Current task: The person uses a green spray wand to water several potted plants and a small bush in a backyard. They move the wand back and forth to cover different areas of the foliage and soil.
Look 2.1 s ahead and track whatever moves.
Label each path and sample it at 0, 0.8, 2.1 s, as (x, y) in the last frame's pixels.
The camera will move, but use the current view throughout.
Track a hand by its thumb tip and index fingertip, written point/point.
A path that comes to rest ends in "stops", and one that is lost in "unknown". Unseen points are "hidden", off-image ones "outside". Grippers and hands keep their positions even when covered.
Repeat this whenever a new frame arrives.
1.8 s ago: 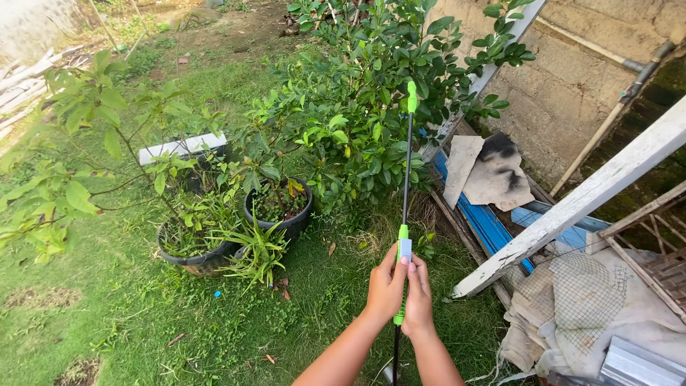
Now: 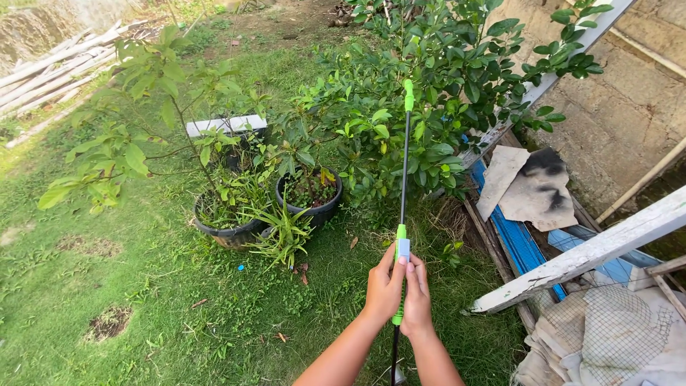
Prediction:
green and black spray wand: (401, 232) (389, 228) (377, 229)
left hand: (403, 261)/(402, 240) (394, 259)/(390, 238) (381, 260)/(377, 239)

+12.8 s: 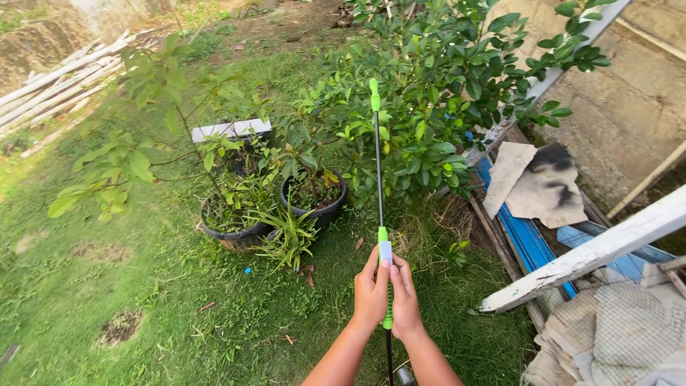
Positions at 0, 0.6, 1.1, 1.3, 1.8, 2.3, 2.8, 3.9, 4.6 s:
green and black spray wand: (383, 234) (418, 234) (450, 238) (460, 241) (489, 254) (490, 259) (480, 255) (433, 242) (404, 237)
left hand: (386, 265)/(382, 245) (416, 267)/(416, 245) (442, 270)/(445, 249) (451, 273)/(456, 252) (473, 285)/(482, 264) (477, 290)/(485, 269) (469, 287)/(475, 264) (429, 275)/(431, 254) (403, 270)/(402, 247)
right hand: (393, 269)/(385, 256) (423, 272)/(417, 258) (447, 277)/(444, 261) (457, 280)/(454, 265) (479, 294)/(478, 278) (484, 300)/(483, 283) (473, 294)/(472, 279) (434, 281)/(431, 265) (408, 275)/(403, 262)

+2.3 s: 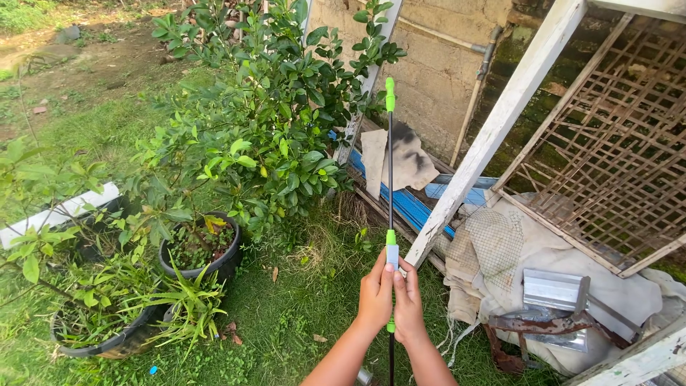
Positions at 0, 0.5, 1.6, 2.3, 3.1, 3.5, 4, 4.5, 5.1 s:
green and black spray wand: (390, 236) (382, 236) (341, 242) (314, 249) (287, 264) (273, 273) (256, 284) (227, 306) (197, 330)
left hand: (390, 268)/(390, 247) (383, 268)/(380, 246) (348, 274)/(343, 253) (324, 281)/(315, 260) (301, 294)/(289, 275) (290, 304)/(278, 284) (277, 313)/(261, 294) (255, 331)/(236, 316) (231, 351)/(206, 338)
right hand: (399, 273)/(393, 259) (389, 272)/(384, 259) (355, 276)/(347, 264) (331, 282)/(323, 271) (307, 295)/(298, 284) (298, 303)/(287, 293) (284, 312)/(271, 302) (264, 328)/(248, 320) (241, 345)/(222, 342)

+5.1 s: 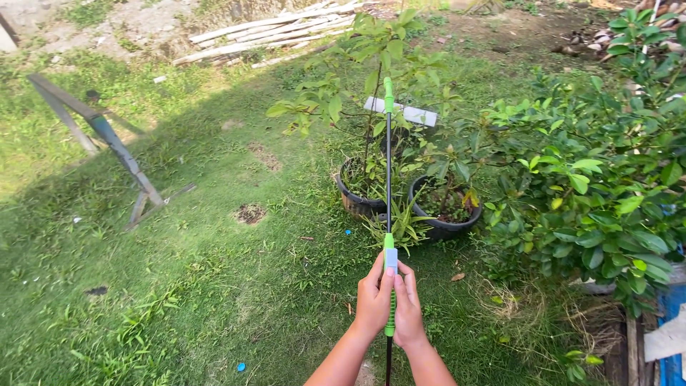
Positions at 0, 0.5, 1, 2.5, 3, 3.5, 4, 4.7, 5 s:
green and black spray wand: (389, 239) (383, 240) (399, 243) (488, 278) (519, 295) (551, 318) (578, 342) outside outside
left hand: (390, 274)/(388, 250) (385, 273)/(380, 249) (399, 277)/(397, 254) (478, 311)/(485, 288) (506, 326)/(514, 305) (530, 346)/(543, 328) (552, 367)/(564, 350) outside outside
right hand: (396, 278)/(389, 262) (391, 277)/(383, 262) (404, 281)/(398, 265) (480, 319)/(477, 300) (507, 337)/(504, 318) (531, 361)/(530, 341) (553, 384)/(552, 362) outside outside

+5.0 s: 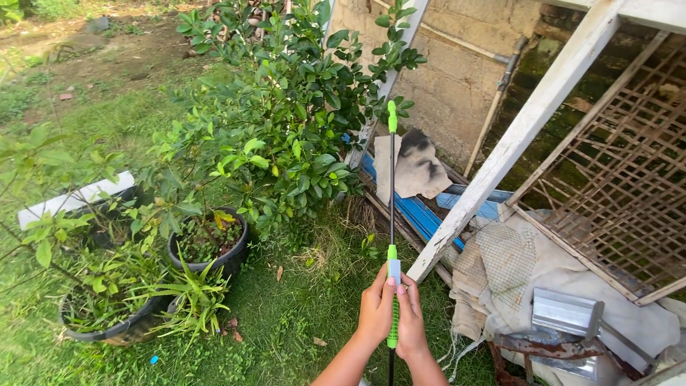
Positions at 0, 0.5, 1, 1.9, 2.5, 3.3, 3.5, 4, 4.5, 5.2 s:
green and black spray wand: (392, 251) (404, 250) (395, 245) (363, 243) (336, 246) (314, 250) (309, 252) (281, 259) (262, 270) (229, 287)
left hand: (392, 281)/(391, 262) (402, 280)/(402, 260) (397, 275)/(395, 254) (367, 273)/(364, 253) (342, 275)/(338, 254) (322, 281)/(317, 259) (317, 281)/(312, 261) (293, 289)/(286, 268) (277, 299)/(267, 278) (249, 316)/(236, 296)
right hand: (401, 288)/(392, 274) (410, 287)/(403, 272) (404, 281)/(394, 268) (375, 278)/(365, 265) (351, 279)/(340, 268) (332, 282)/(321, 271) (327, 283)/(316, 273) (304, 289)/(291, 279) (287, 297)/(274, 288) (260, 312)/(245, 305)

